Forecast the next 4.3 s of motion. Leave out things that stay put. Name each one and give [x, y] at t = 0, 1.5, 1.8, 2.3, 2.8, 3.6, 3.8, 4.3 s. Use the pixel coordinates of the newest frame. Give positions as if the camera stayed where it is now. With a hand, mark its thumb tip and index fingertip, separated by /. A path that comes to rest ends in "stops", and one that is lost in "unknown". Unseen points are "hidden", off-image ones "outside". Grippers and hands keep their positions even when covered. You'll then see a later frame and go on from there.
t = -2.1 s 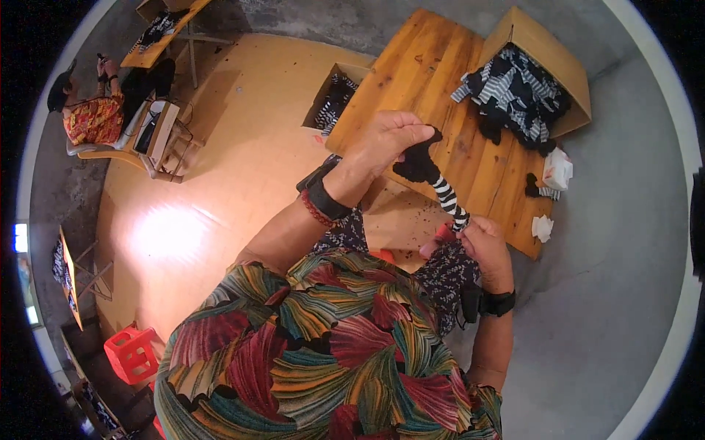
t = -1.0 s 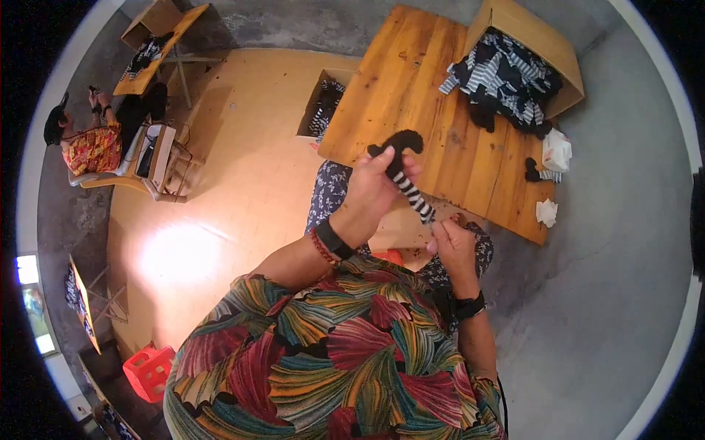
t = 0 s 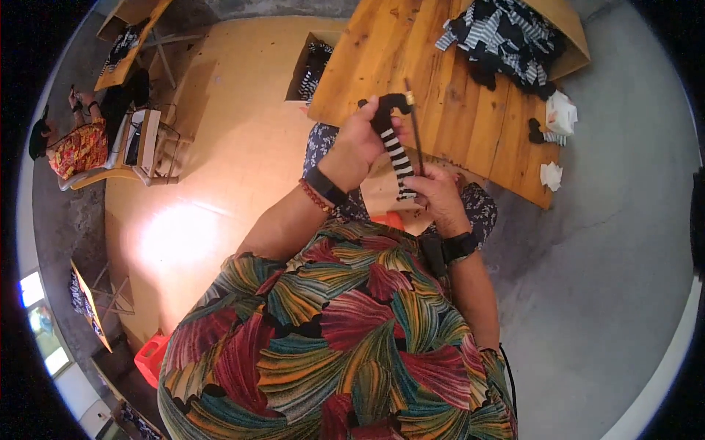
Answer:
black-toed striped fabric leg: [391, 140] [279, 55] hidden hidden hidden hidden hidden hidden
black-toed striped fabric leg: [543, 135] [515, 136] [460, 155] [419, 166] [400, 194] [422, 178] [426, 170] [416, 181]
dark chopstick with gold band: [418, 137] [521, 124] [520, 107] [514, 131] [405, 154] [383, 160] [461, 146] [456, 146]
left hand: [374, 97]/[396, 105] [253, 38]/[244, 38] [344, 93]/[345, 63] [408, 165]/[410, 163] [400, 179]/[414, 160] [404, 139]/[421, 146] [408, 143]/[420, 147] [412, 175]/[414, 176]
right hand: [407, 181]/[406, 177] [508, 154]/[509, 146] [495, 134]/[482, 139] [478, 147]/[475, 143] [401, 191]/[406, 182] [409, 187]/[415, 182] [425, 181]/[426, 178] [421, 186]/[422, 189]

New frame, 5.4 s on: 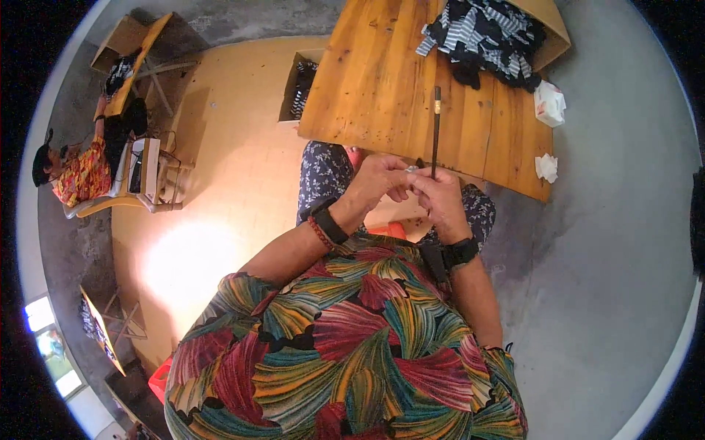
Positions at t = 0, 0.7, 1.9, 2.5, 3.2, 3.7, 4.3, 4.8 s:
black-toed striped fabric leg: [414, 168] [411, 182] [407, 169] [389, 152] [403, 174] [404, 182] [408, 176] [407, 192]
dark chopstick with gold band: [435, 141] [433, 144] [406, 140] [402, 134] [415, 144] [392, 153] [413, 140] [427, 142]
left hand: [413, 174]/[411, 177] [406, 176]/[411, 179] [400, 167]/[407, 163] [404, 168]/[405, 167] [395, 183]/[394, 179] [390, 187]/[401, 183] [395, 177]/[404, 171] [399, 184]/[409, 182]
right hand: [415, 177]/[413, 176] [421, 178]/[420, 179] [407, 176]/[409, 175] [418, 167]/[419, 160] [408, 195]/[406, 200] [403, 192]/[399, 199] [415, 178]/[414, 173] [417, 187]/[410, 185]

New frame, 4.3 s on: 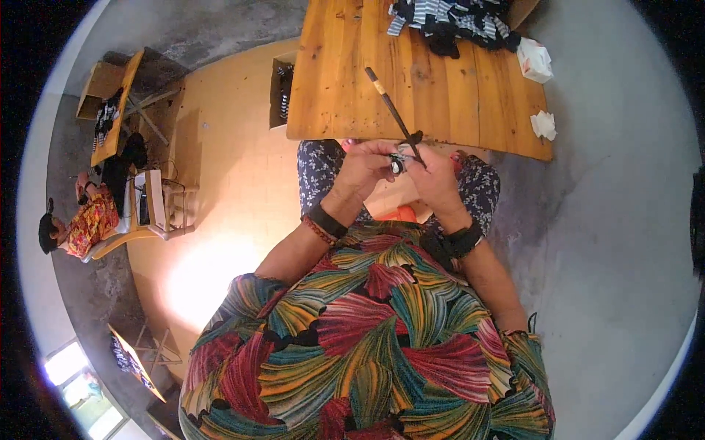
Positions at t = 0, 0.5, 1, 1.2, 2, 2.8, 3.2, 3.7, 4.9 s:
black-toed striped fabric leg: [401, 157] [403, 173] [401, 175] [401, 171] [365, 139] [359, 129] [346, 119] [336, 107] [344, 106]
dark chopstick with gold band: [399, 121] [413, 120] [417, 123] [426, 128] [405, 119] [398, 160] [388, 147] [379, 134] hidden
left hand: [388, 161]/[396, 153] [393, 167]/[403, 163] [392, 169]/[400, 168] [392, 168]/[398, 162] [355, 116]/[366, 112] [352, 104]/[361, 111] [343, 100]/[357, 111] [312, 89]/[336, 75] [362, 94]/[363, 90]
right hand: [408, 158]/[406, 153] [412, 166]/[405, 166] [411, 164]/[405, 165] [412, 159]/[408, 156] [418, 155]/[412, 162] [411, 173]/[413, 187] [397, 155]/[403, 168] [392, 143]/[397, 162] [380, 143]/[382, 159]

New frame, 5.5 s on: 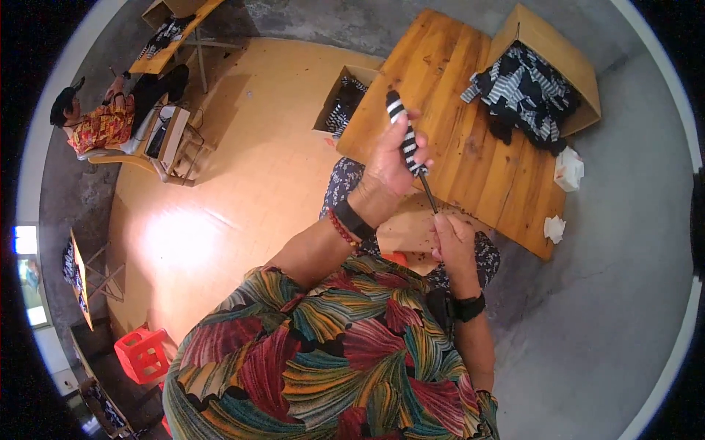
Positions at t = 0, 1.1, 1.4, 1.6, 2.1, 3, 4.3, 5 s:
black-toed striped fabric leg: [407, 135] [409, 146] [431, 155] [424, 160] [425, 160] [426, 159] [439, 163] [438, 168]
left hand: [400, 117]/[416, 117] [413, 119]/[419, 120] [444, 158]/[446, 153] [435, 161]/[439, 152] [434, 151]/[439, 145] [405, 121]/[447, 133] [454, 136]/[460, 123] [462, 148]/[468, 149]
right hand: [438, 218]/[432, 234] [435, 211]/[431, 229] [440, 202]/[433, 216] [437, 202]/[432, 218] [436, 207]/[431, 222] [438, 204]/[429, 219] [452, 207]/[443, 222] [453, 207]/[447, 216]

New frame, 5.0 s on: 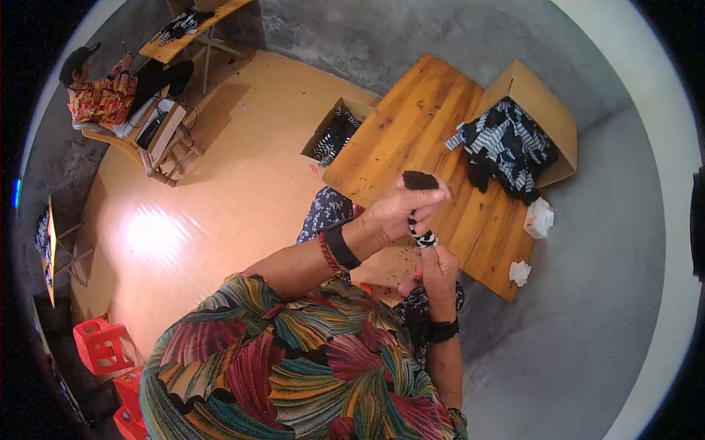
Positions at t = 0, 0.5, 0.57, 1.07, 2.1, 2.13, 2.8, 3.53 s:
left hand: [442, 193]/[447, 194] [431, 167]/[436, 158] [430, 164]/[435, 156] [438, 194]/[439, 185] [414, 159]/[426, 167] [414, 159]/[426, 166] [429, 186]/[423, 159] [423, 165]/[423, 164]
right hand: [426, 245]/[419, 252] [425, 245]/[416, 261] [424, 249]/[415, 264] [423, 242]/[412, 256] [424, 251]/[414, 265] [423, 253]/[414, 266] [417, 254]/[408, 265] [422, 249]/[412, 259]

